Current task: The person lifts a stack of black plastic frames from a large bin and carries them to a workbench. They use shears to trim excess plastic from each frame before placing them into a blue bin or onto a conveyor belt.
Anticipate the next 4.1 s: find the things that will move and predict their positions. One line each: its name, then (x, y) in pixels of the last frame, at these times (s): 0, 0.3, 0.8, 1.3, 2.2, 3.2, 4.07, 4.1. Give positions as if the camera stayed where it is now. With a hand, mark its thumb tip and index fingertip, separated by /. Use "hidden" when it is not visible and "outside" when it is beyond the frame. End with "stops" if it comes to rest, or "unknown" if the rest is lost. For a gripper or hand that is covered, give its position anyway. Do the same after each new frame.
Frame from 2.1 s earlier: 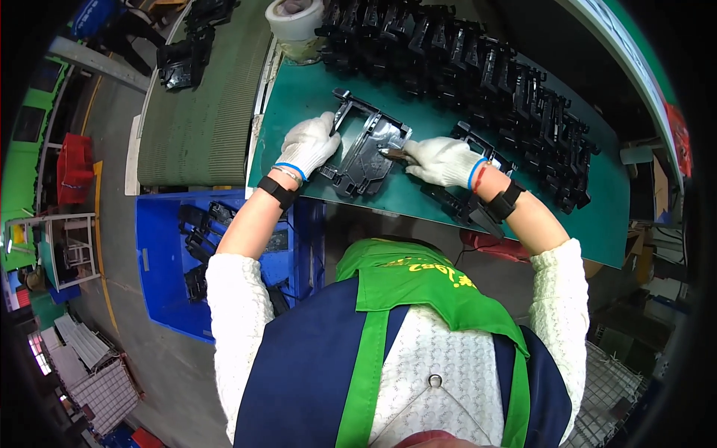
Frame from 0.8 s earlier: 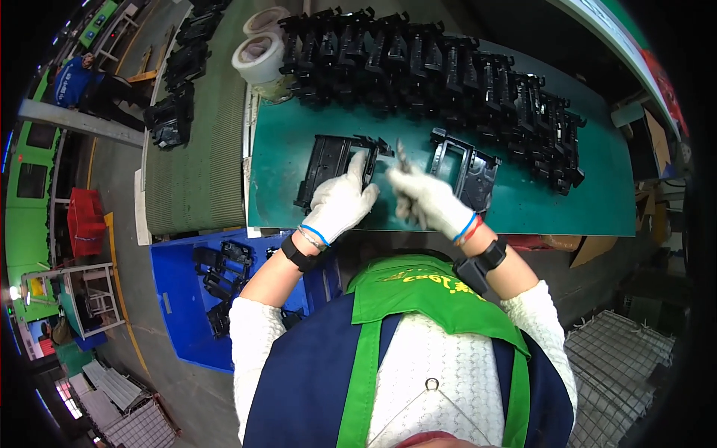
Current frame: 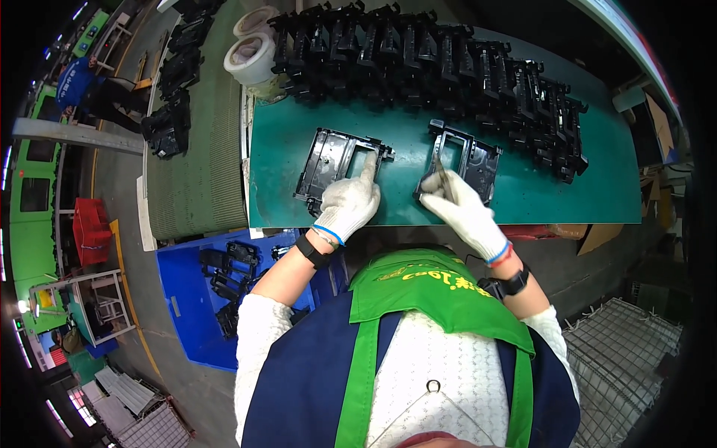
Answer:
small metal shears: (441, 177) (428, 198) (569, 240) (623, 257) (586, 180) (601, 205) (401, 181) (401, 183)
black plastic frame: (338, 170) (340, 171) (449, 193) (608, 204) (575, 141) (564, 134) hidden hidden
black plastic frame: (462, 166) (461, 174) (535, 213) (619, 225) (578, 148) (584, 147) hidden hidden
black plastic frame: (167, 132) (167, 132) (167, 132) (167, 132) (167, 132) (167, 132) (167, 132) (158, 152)
black plastic frame: (167, 125) (167, 125) (167, 125) (167, 125) (167, 125) (167, 125) (167, 125) (157, 145)
left hand: (375, 187)/(369, 153) (371, 191)/(365, 155) (455, 212)/(457, 171) (613, 208)/(608, 170) (587, 144)/(581, 123) (472, 199)/(476, 174) (191, 179)/(175, 170) (187, 173)/(172, 165)
right hand: (428, 196)/(426, 187) (446, 212)/(441, 188) (545, 260)/(547, 234) (608, 248)/(616, 239) (575, 182)/(583, 168) (593, 194)/(605, 184) (409, 193)/(401, 171) (407, 194)/(400, 171)

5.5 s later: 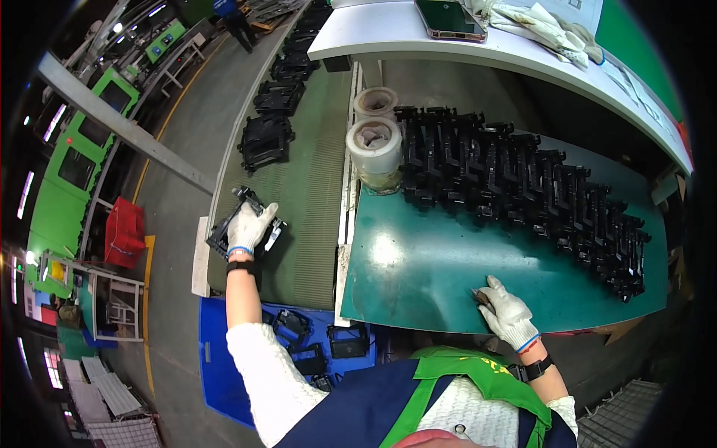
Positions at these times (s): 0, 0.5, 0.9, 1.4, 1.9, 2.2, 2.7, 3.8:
small metal shears: (483, 299) (488, 304) (535, 281) (547, 276) (555, 289) (557, 283) (557, 275) (562, 290)
black plastic frame: (247, 230) (343, 314) (492, 306) (506, 288) (510, 290) (504, 297) (518, 307) (517, 275)
black plastic frame: (247, 223) (343, 309) (494, 298) (445, 269) (428, 265) stops
left hand: (275, 210)/(249, 208) (355, 300)/(327, 290) (509, 278)/(487, 262) (464, 252)/(439, 230) (487, 270)/(477, 244) (485, 273)/(495, 252) (510, 281)/(531, 269) (492, 289)/(493, 290)
right hand: (483, 310)/(483, 291) (483, 318)/(475, 296) (524, 299)/(519, 269) (543, 289)/(542, 266) (557, 300)/(558, 279) (565, 295)/(562, 276) (565, 285)/(555, 268) (559, 295)/(570, 277)

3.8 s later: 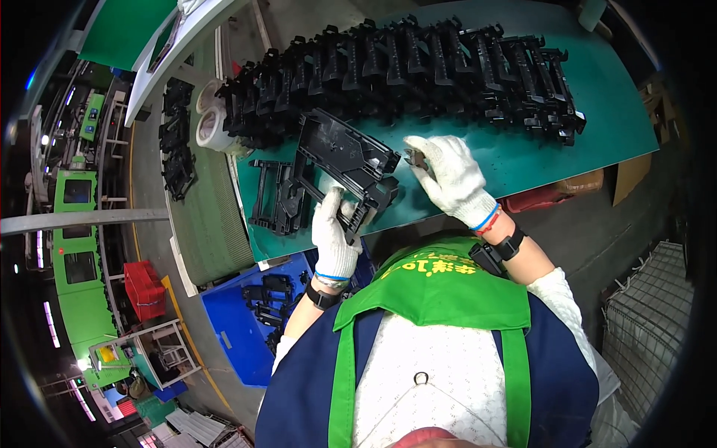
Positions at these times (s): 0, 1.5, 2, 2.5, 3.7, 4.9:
small metal shears: (416, 159) (379, 210) (437, 191) (625, 247) (586, 128) (356, 196)
black plastic frame: (345, 168) (382, 172) (392, 172) (598, 187) (569, 97) hidden
black plastic frame: (279, 197) (279, 197) (297, 193) (516, 192) (572, 91) hidden
left hand: (333, 191)/(337, 192) (358, 191)/(363, 188) (273, 199)/(262, 181) (489, 196)/(487, 137) (574, 116)/(567, 99) (319, 305)/(320, 300)
right hand: (422, 166)/(412, 141) (402, 211)/(385, 200) (426, 212)/(417, 198) (596, 240)/(603, 225) (579, 138)/(584, 115) (363, 210)/(354, 194)

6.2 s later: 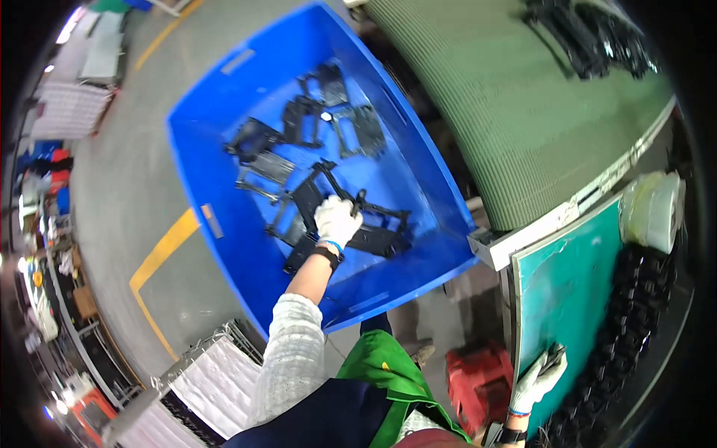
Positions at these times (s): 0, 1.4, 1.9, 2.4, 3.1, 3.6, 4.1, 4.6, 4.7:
small metal shears: (552, 358) hidden hidden (530, 419) (527, 428) (530, 422) (529, 407) (537, 401) (547, 405)
black plastic frame: (379, 230) (531, 440) (545, 427) (556, 440) outside outside (554, 430) (554, 422) (560, 434)
black plastic frame: (319, 199) (542, 440) (566, 419) (566, 372) (590, 345) (590, 331) stops
left hand: (356, 212)/(346, 210) (578, 423)/(565, 415) (593, 395)/(589, 389) (573, 349)/(579, 338) (602, 337)/(600, 327) (565, 283)/(568, 269) (543, 377)/(561, 355) (547, 372)/(550, 355) (556, 382)/(557, 367)
right hand: (546, 356)/(560, 347) (558, 447)/(587, 434) (523, 409)/(536, 398) (523, 421)/(539, 416) (517, 429)/(530, 424) (521, 425)/(536, 416) (522, 415)/(534, 412) (525, 415)/(533, 408) (532, 416)/(541, 410)

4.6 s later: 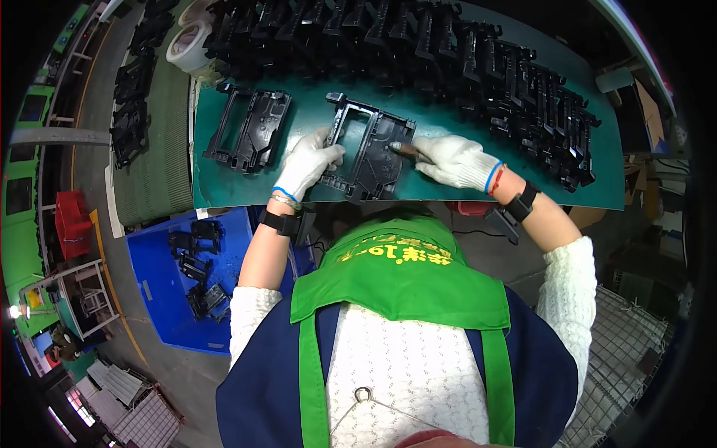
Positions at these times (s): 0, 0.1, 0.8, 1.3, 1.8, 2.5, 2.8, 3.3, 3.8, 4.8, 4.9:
small metal shears: (407, 150) (412, 136) (380, 104) (429, 171) (417, 177) (436, 175) (384, 169) hidden hidden hidden hidden
black plastic frame: (369, 149) (360, 148) (342, 133) (364, 142) (368, 145) (372, 142) (395, 136) (390, 133) (554, 213) (596, 176) (596, 174)
black plastic frame: (250, 130) (250, 130) (250, 130) (250, 130) (250, 130) (250, 130) (250, 130) (253, 130) (448, 172) (581, 156) (583, 156)
left hand: (342, 146)/(343, 135) (335, 143)/(342, 132) (354, 146)/(345, 126) (392, 170)/(385, 130) (391, 172)/(386, 130) (396, 164)/(387, 123) (369, 148)/(367, 128) (236, 130)/(229, 104) (438, 197)/(440, 128) (591, 155)/(589, 146) (584, 159)/(583, 149)
right hand: (424, 169)/(425, 153) (421, 160)/(424, 145) (392, 125)/(399, 107) (414, 172)/(418, 173) (406, 156)/(402, 164) (408, 192)/(414, 172) (383, 190)/(380, 154) (376, 175)/(366, 155) (522, 268)/(538, 249) (572, 192)/(582, 182) (573, 189)/(585, 177)

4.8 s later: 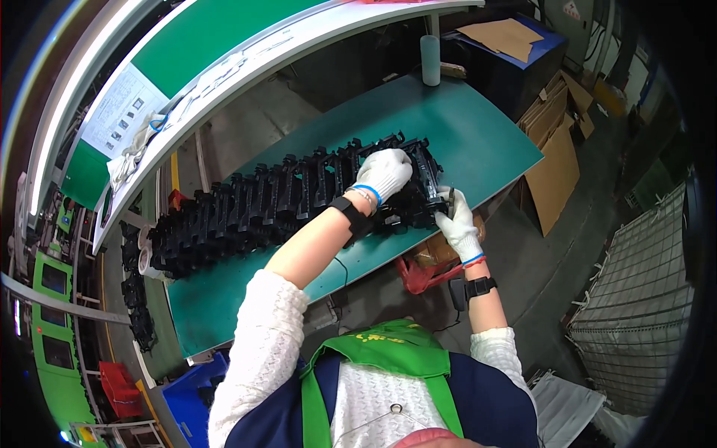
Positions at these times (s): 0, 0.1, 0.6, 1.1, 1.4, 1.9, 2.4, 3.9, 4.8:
small metal shears: hidden hidden hidden (316, 286) (260, 320) (237, 315) (240, 313) (276, 291) (240, 267)
black plastic frame: hidden hidden (142, 334) (142, 334) (142, 334) (148, 340) (143, 338) (241, 301) (199, 303)
black plastic frame: hidden hidden (140, 329) (140, 329) (140, 329) (146, 335) (140, 344) (186, 318) (186, 318)
left hand: (404, 169)/(405, 161) (393, 183)/(394, 173) (329, 267)/(326, 247) (192, 320)/(191, 318) (160, 337)/(168, 339) (165, 339)/(163, 344) (148, 336)/(150, 336) (243, 312)/(245, 303) (223, 304)/(228, 295)
right hand: (438, 210)/(441, 191) (433, 208)/(437, 185) (459, 212)/(463, 193) (314, 301)/(311, 295) (258, 330)/(263, 329) (236, 324)/(242, 324) (237, 323)/(244, 322) (284, 296)/(280, 280) (247, 280)/(247, 265)

